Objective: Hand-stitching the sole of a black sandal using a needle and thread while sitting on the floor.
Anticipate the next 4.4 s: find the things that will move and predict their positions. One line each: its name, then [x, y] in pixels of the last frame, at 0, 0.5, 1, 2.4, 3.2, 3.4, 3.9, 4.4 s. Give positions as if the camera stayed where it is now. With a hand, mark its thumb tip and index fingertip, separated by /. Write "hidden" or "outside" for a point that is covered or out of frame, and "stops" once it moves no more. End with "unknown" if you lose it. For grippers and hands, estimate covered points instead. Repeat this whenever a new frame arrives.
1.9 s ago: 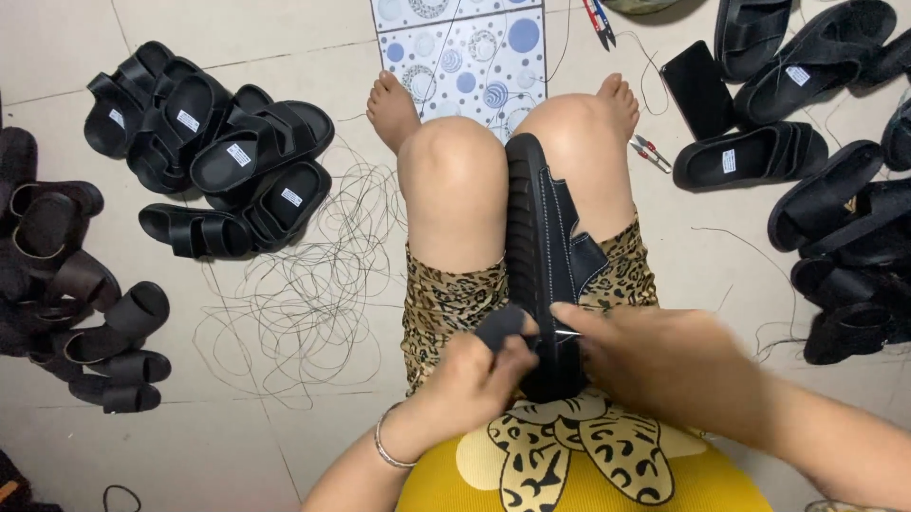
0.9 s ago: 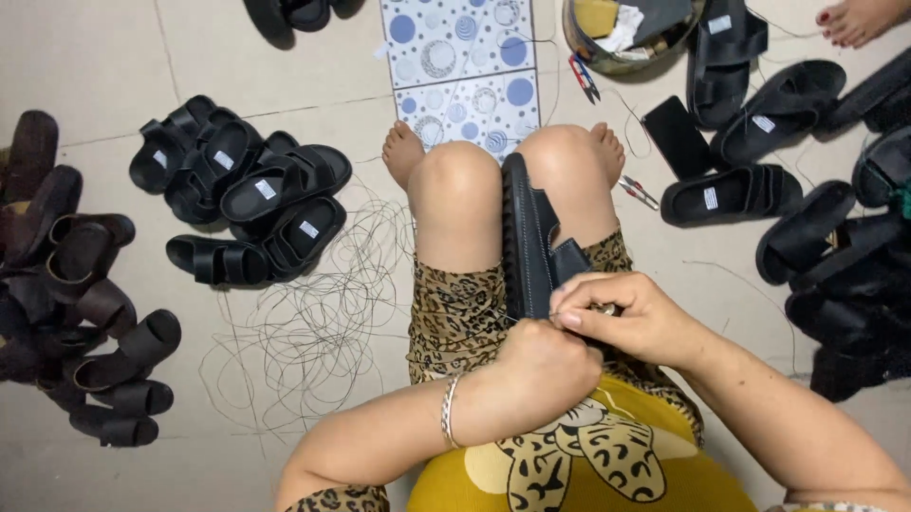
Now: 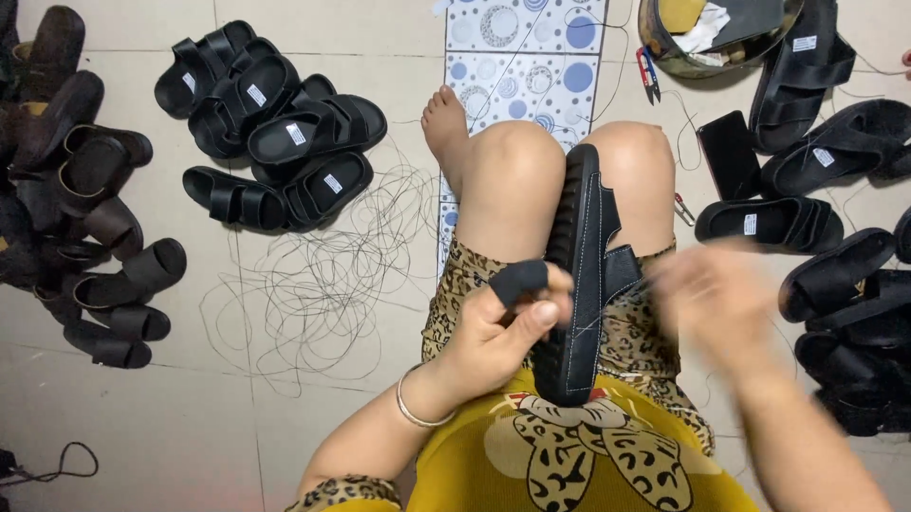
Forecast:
stitching awl: [657, 349] [661, 354] [657, 347] [615, 341] [663, 337] [695, 302] [635, 355] hidden
stitching thread: [605, 306] [585, 339] [641, 247] [548, 331] [580, 333] [623, 307] [558, 312] [571, 324]
left hand: [554, 316]/[562, 297] [523, 311]/[555, 308] [436, 189]/[465, 208] [538, 365]/[542, 331] [583, 389]/[584, 377] [591, 365]/[583, 378] [596, 405]/[588, 402] [529, 353]/[540, 360]
right hand: [696, 270]/[693, 269] [639, 358]/[624, 309] [640, 309]/[657, 352] [607, 346]/[593, 313] [626, 354]/[634, 366] [658, 326]/[652, 321] [603, 374]/[598, 361] [779, 261]/[763, 228]

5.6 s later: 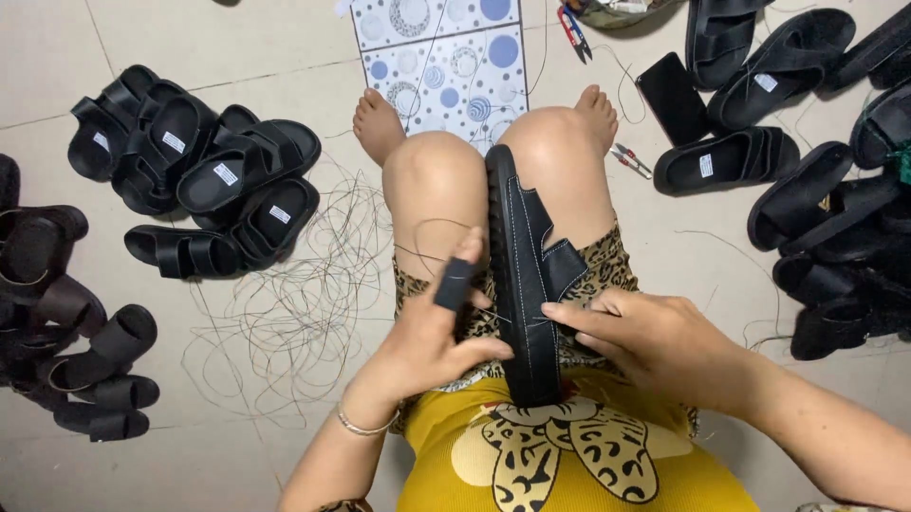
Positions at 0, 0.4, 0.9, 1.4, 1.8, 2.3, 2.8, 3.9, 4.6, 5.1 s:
stitching awl: [592, 317] [589, 316] [565, 309] [695, 318] [675, 317] [652, 315] [630, 313] [774, 230] [586, 309] [565, 315]
stitching thread: [444, 242] [447, 247] [487, 312] [514, 315] [456, 285] [502, 312] [535, 301] [478, 292] [472, 284] [493, 317]
left hand: [509, 353]/[477, 242] [522, 356]/[494, 244] [457, 357]/[471, 345] [332, 269]/[333, 256] [287, 274]/[273, 253] [429, 318]/[434, 304] [490, 376]/[491, 381] [354, 304]/[341, 273] [526, 362]/[503, 250] [487, 348]/[471, 310]
right hand: [595, 344]/[554, 311] [586, 370]/[553, 310] [559, 322]/[544, 291] [681, 337]/[635, 282] [615, 351]/[595, 337] outside/[906, 160] [607, 320]/[592, 277] [732, 229]/[737, 183] [589, 354]/[552, 303] [554, 323]/[548, 294]

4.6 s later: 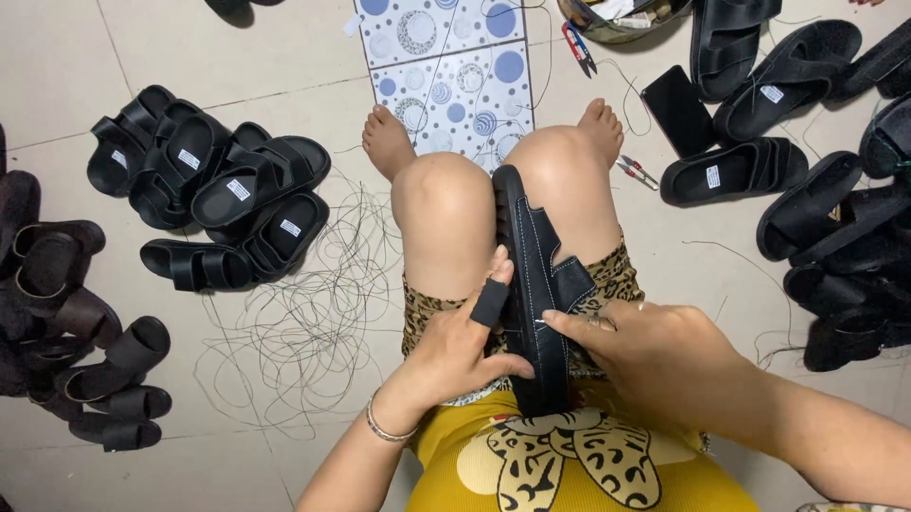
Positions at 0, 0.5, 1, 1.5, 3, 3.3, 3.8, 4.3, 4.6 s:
stitching awl: [591, 321] [569, 327] [620, 321] [633, 347] [587, 368] [633, 325] [706, 256] [602, 304] [598, 304]
stitching thread: [477, 296] [498, 329] [542, 326] [482, 319] [527, 343] [463, 299] [458, 291] stops
left hand: [530, 374]/[508, 263] [491, 359]/[476, 321] [491, 335]/[490, 307] [429, 314]/[409, 281] [453, 331]/[474, 320] [360, 233]/[376, 211] [300, 210]/[301, 209] [532, 352]/[509, 244] [532, 347]/[509, 240]
right hand: [594, 366]/[556, 315] [558, 335]/[552, 306] [638, 334]/[600, 288] [591, 364]/[589, 375] [567, 371]/[549, 323] [554, 399]/[551, 409] [681, 241]/[681, 197] [604, 330]/[559, 308] [607, 334]/[562, 296]

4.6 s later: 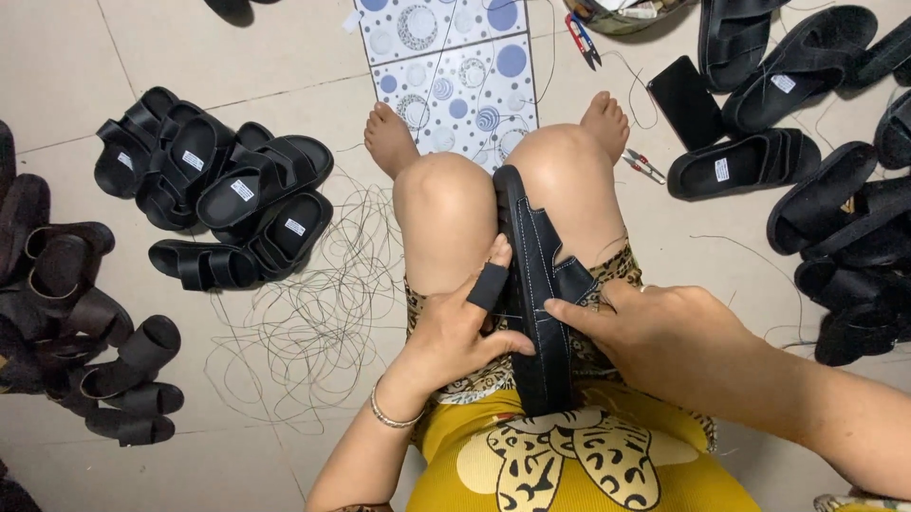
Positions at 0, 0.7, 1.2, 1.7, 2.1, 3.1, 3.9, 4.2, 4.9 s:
stitching awl: [598, 309] [573, 316] [610, 319] [584, 316] [562, 312] [611, 330] hidden hidden hidden
stitching thread: [448, 294] [514, 311] [522, 323] [506, 313] [516, 313] [550, 326] [497, 326] [538, 309] [552, 312]
left hand: [532, 352]/[506, 245] [508, 330]/[507, 301] [493, 321]/[473, 265] [511, 329]/[490, 283] [529, 335]/[528, 330] [560, 399]/[546, 402] [423, 376]/[454, 380] [472, 321]/[470, 274] [470, 363]/[445, 388]
right hand: [607, 340]/[561, 301] [570, 323]/[555, 283] [614, 329]/[575, 304] [574, 334]/[546, 290] [553, 320]/[543, 289] [579, 337]/[568, 325] [532, 336]/[525, 328] [668, 280]/[651, 280] unknown

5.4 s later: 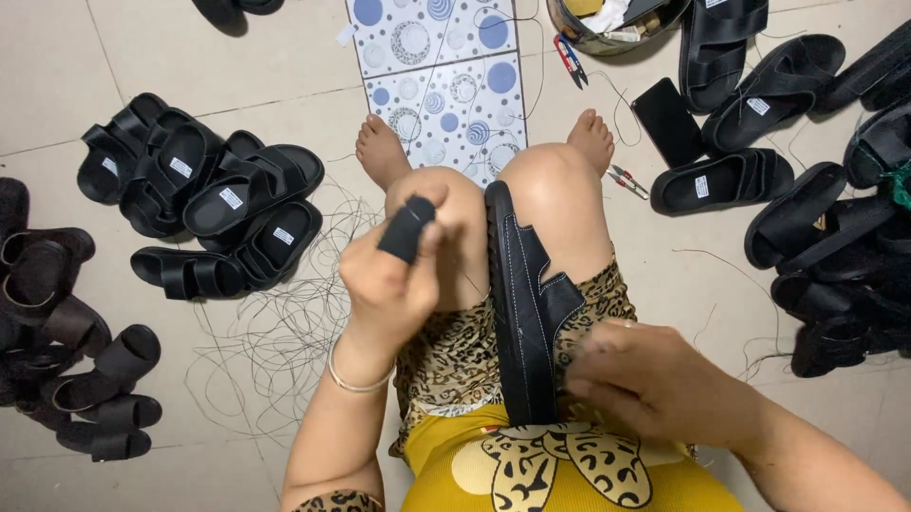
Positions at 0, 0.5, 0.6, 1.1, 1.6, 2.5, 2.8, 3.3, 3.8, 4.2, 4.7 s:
stitching awl: hidden [687, 249] [692, 243] [582, 306] [611, 316] [669, 336] [589, 321] [666, 259] [575, 331] [709, 272] [883, 193]
stitching thread: [477, 292] [446, 287] [453, 288] [433, 297] [429, 302] [544, 315] [469, 295] [491, 311] [517, 381] [492, 359] [540, 323]
left hand: [427, 222]/[433, 203] [308, 199]/[310, 212] [304, 214]/[291, 220] [507, 353]/[492, 250] [521, 348]/[484, 242] [427, 298]/[425, 285] [502, 373]/[493, 376] [544, 381]/[522, 394] [483, 441]/[475, 442] [467, 412]/[476, 404] [480, 370]/[470, 398]
right hand: [581, 387]/[575, 386] [660, 238]/[655, 230] [669, 253]/[665, 208] [580, 333]/[535, 305] [536, 318]/[535, 304] [640, 347]/[636, 354] [561, 321]/[559, 318] [661, 253]/[659, 193] [543, 347]/[538, 350] [523, 338]/[510, 325] [836, 175]/[842, 146]

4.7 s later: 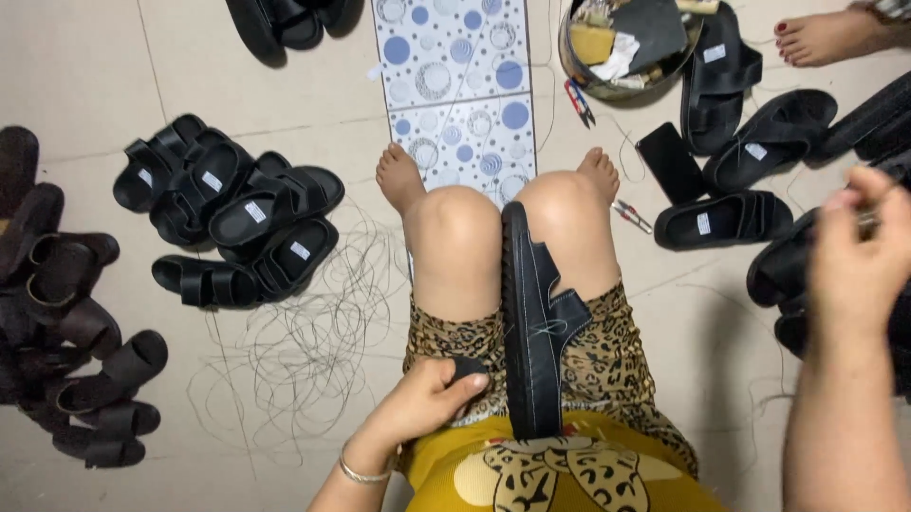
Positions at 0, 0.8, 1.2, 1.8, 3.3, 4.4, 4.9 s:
black sandal with white stitching: [537, 320] [537, 320] [537, 320] [518, 318] [538, 312] stops
stitching awl: [865, 220] [772, 255] [730, 270] [578, 324] [606, 323] [570, 322] [642, 346]
stitching thread: [545, 331] [460, 272] [449, 269] [461, 284] [467, 297] [516, 314] [560, 335]
left hand: [484, 378]/[472, 406] [357, 178]/[389, 180] [372, 296]/[381, 274] [540, 404]/[500, 307] [534, 355]/[527, 256] [512, 327]/[509, 328] [560, 394]/[547, 396]
right hand: [822, 202]/[827, 176] [572, 304]/[555, 338] [741, 224]/[749, 197] [566, 332]/[558, 284] [605, 351]/[565, 311] [565, 330]/[555, 298] [611, 345]/[597, 342]

